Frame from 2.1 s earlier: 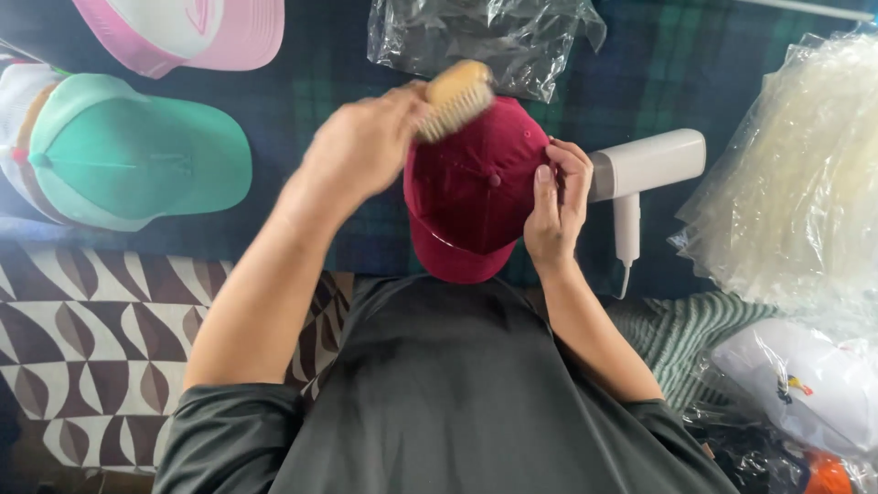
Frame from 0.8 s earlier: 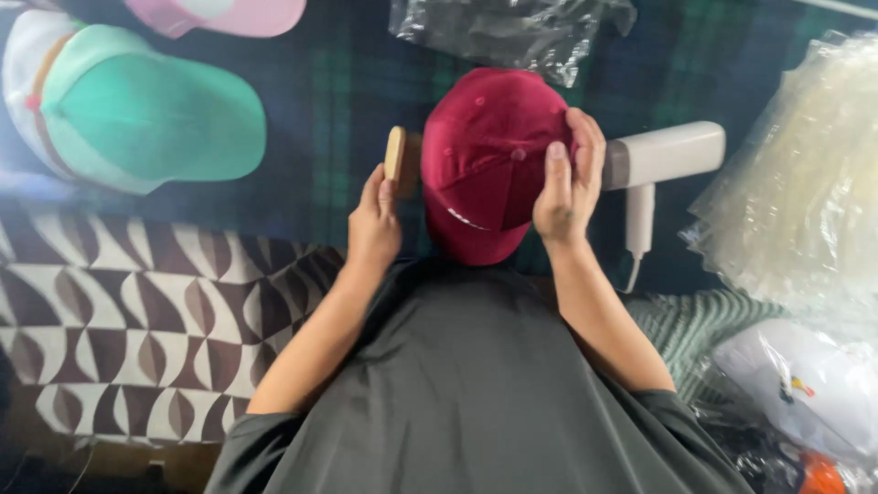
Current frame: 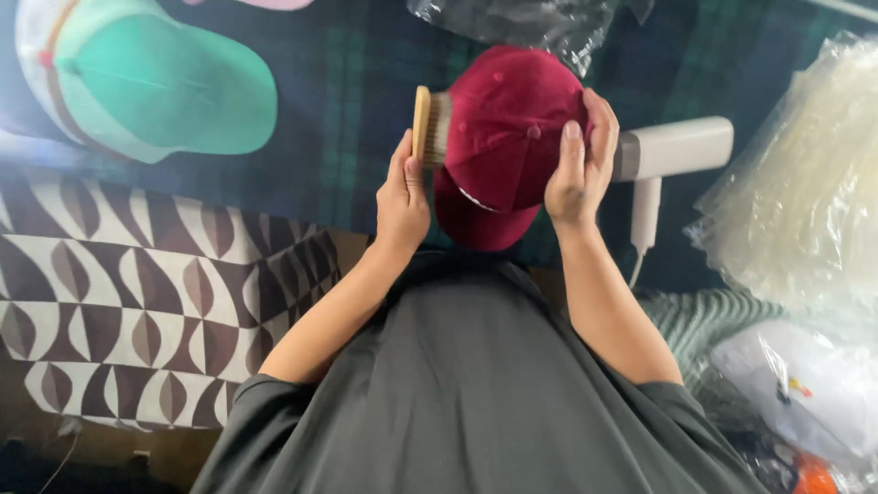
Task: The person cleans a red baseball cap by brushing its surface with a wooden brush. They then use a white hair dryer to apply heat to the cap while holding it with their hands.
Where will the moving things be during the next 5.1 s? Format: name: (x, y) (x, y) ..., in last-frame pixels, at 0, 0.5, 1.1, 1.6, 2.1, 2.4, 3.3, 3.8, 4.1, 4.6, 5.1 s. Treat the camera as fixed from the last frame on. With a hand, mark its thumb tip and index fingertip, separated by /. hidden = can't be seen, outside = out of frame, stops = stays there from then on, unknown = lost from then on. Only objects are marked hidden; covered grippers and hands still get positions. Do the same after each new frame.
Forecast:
wooden brush: (428, 130) (415, 130) (402, 137) (530, 134) (480, 56) (556, 78) (437, 133) (444, 154) (518, 151) (515, 121) (590, 95)
left hand: (412, 169)/(409, 139) (400, 161)/(397, 138) (393, 169)/(388, 142) (484, 157)/(485, 115) (447, 88)/(446, 67) (526, 69)/(524, 59) (414, 165)/(414, 137) (449, 215)/(443, 196) (452, 207)/(439, 186) (451, 220)/(446, 207) (436, 199)/(426, 172)
right hand: (576, 135)/(586, 105) (574, 138)/(585, 108) (571, 139)/(584, 109) (572, 139)/(589, 108) (581, 141)/(588, 112) (590, 141)/(595, 111) (591, 141)/(593, 112) (462, 242)/(475, 209) (533, 210)/(544, 165) (587, 121)/(585, 78) (628, 111)/(613, 105)

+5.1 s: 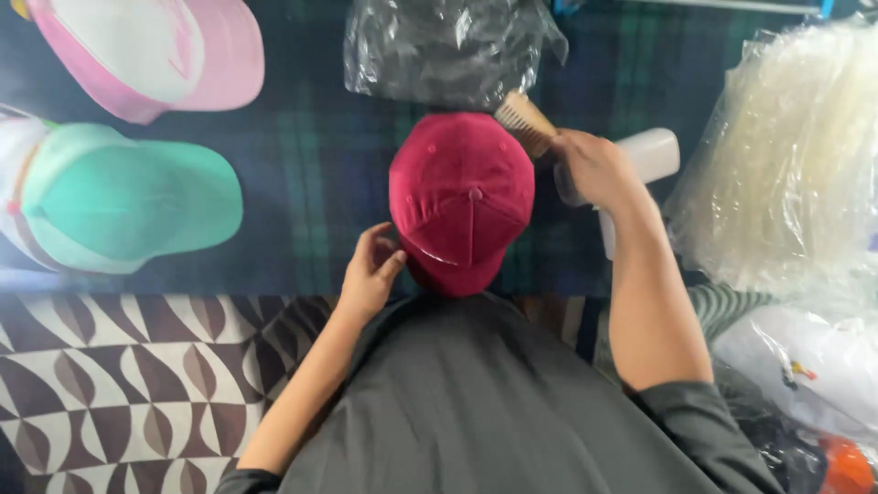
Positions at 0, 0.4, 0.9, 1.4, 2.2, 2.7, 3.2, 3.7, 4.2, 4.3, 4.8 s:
wooden brush: (528, 125) (568, 163) (547, 223) (564, 201) (473, 300) (490, 281) (418, 277) (447, 277) (537, 256) (477, 280) (515, 253)
left hand: (400, 247)/(388, 221) (452, 131)/(462, 115) (447, 110)/(468, 115) (432, 112)/(449, 111) (406, 261)/(414, 262) (407, 263)/(415, 263) (362, 266)/(410, 266) (363, 259)/(414, 260) (406, 261)/(411, 264) stops
right hand: (565, 135)/(552, 129) (570, 198)/(557, 209) (542, 266)/(552, 244) (559, 248)/(550, 231) (499, 324)/(503, 312) (493, 316)/(503, 306) (455, 315)/(452, 296) (470, 317)/(473, 297) (529, 288)/(540, 283) (511, 294)/(523, 286) (538, 263)/(555, 253)

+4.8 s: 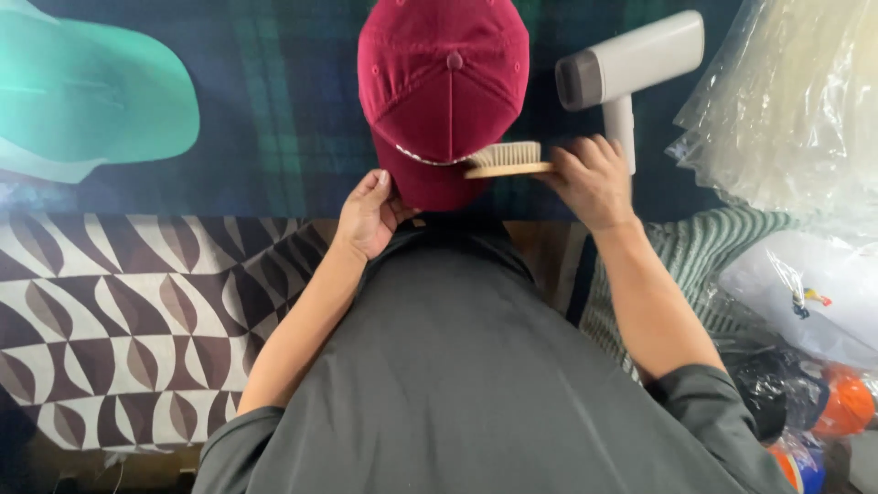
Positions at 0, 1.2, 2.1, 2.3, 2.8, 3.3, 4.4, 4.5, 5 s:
wooden brush: (508, 162) (551, 81) (565, 40) (536, 39) (446, 117) (544, 64) (310, 23) (409, 36) outside
left hand: (386, 173)/(392, 179) (389, 175)/(397, 182) (393, 173)/(401, 180) (392, 171)/(398, 177) (461, 193)/(466, 167) (385, 171)/(389, 166) (326, 87)/(345, 97) (380, 100)/(376, 109) (404, 29)/(366, 7)
right hand: (533, 173)/(553, 161) (541, 153)/(558, 165) (577, 68)/(569, 109) (553, 79)/(541, 122) (469, 178)/(494, 165) (554, 114)/(536, 127) (467, 141)/(470, 115) (516, 107)/(521, 90) (540, 78)/(537, 69)

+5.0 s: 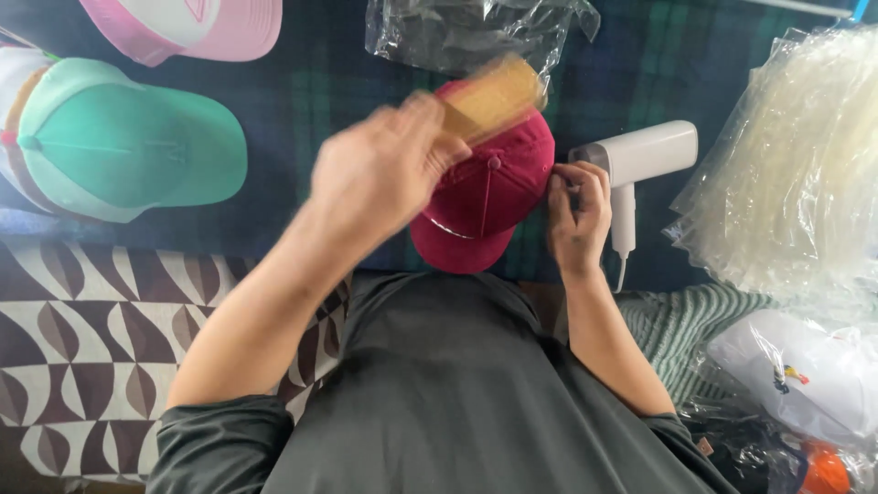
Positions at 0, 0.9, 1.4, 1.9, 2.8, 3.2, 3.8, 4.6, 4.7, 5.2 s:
wooden brush: (487, 103) (406, 163) (385, 173) (483, 117) (450, 110) (396, 190) (466, 197) (414, 271) (419, 268) (424, 262)
left hand: (455, 142)/(424, 120) (390, 203)/(394, 194) (399, 214)/(380, 191) (442, 135)/(425, 109) (404, 131)/(400, 132) (382, 228)/(390, 231) (434, 235)/(422, 231) (389, 276)/(399, 276) (363, 250)/(389, 253) (351, 218)/(414, 223)
right hand: (558, 178)/(556, 169) (551, 169)/(564, 140) (554, 167)/(565, 137) (551, 171)/(563, 142) (549, 169)/(557, 140) (553, 169)/(559, 140) (553, 170)/(560, 142) (453, 302)/(446, 272) (453, 293)/(449, 266) (459, 295)/(459, 272)

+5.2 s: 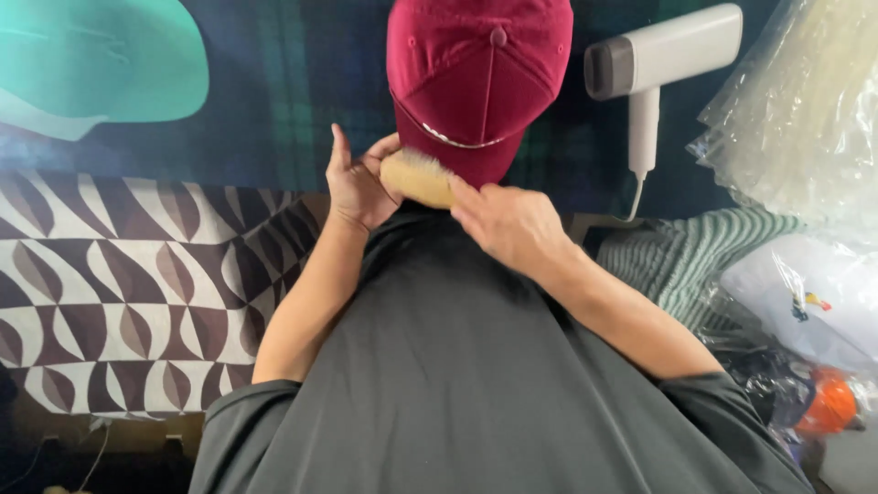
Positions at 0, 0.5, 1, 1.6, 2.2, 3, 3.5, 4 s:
wooden brush: (420, 180) (462, 198) (432, 158) (540, 155) (624, 116) (610, 10) (594, 75) (511, 73)
left hand: (335, 135)/(408, 141) (402, 140)/(411, 138) (402, 141)/(408, 141) (402, 138)/(409, 138) (405, 138)/(412, 140) (405, 135)/(413, 143) (401, 136)/(411, 141) (399, 144)/(408, 149)
right hand: (459, 217)/(460, 191) (499, 219)/(518, 208) (486, 182)/(504, 171) (564, 173)/(591, 168) (620, 172)/(634, 174) (610, 81)/(626, 109) (603, 127)/(587, 160) (561, 108)/(572, 110)

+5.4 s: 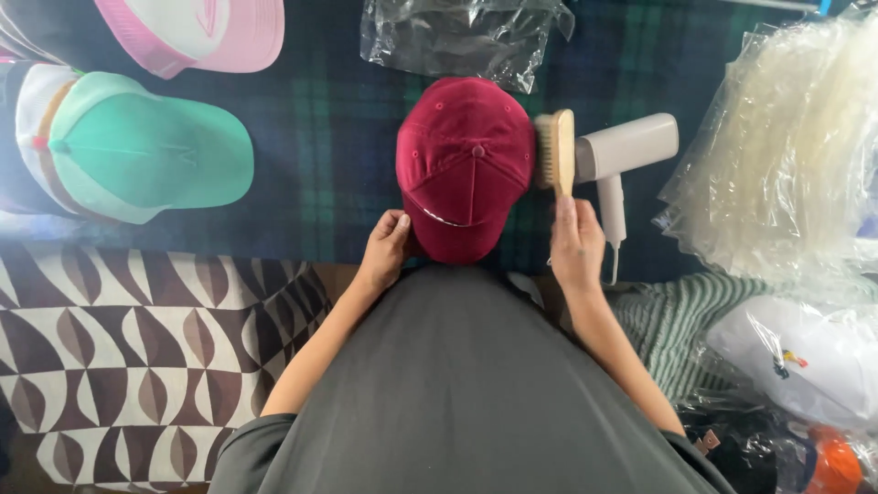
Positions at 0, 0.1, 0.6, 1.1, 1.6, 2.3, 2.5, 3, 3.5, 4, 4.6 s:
wooden brush: (558, 154) (528, 135) (466, 140) (500, 113) (456, 93) (384, 165) (381, 197) (382, 183) (329, 139) (404, 203) (484, 77)
left hand: (402, 214)/(410, 218) (402, 216)/(410, 220) (456, 219)/(459, 195) (459, 126)/(470, 98) (413, 97)/(417, 81) (375, 194)/(369, 167) (375, 207)/(376, 196) (376, 213)/(371, 197) (342, 178)/(330, 166) (387, 216)/(379, 198) (409, 212)/(413, 208)
right hand: (564, 196)/(549, 211) (550, 179)/(542, 185) (490, 197)/(499, 190) (540, 160)/(537, 152) (542, 155)/(533, 149) (542, 161)/(533, 151) (543, 160)/(534, 150) (543, 167)/(533, 153) (531, 187)/(533, 175) (442, 242)/(442, 208) (527, 110)/(547, 118)

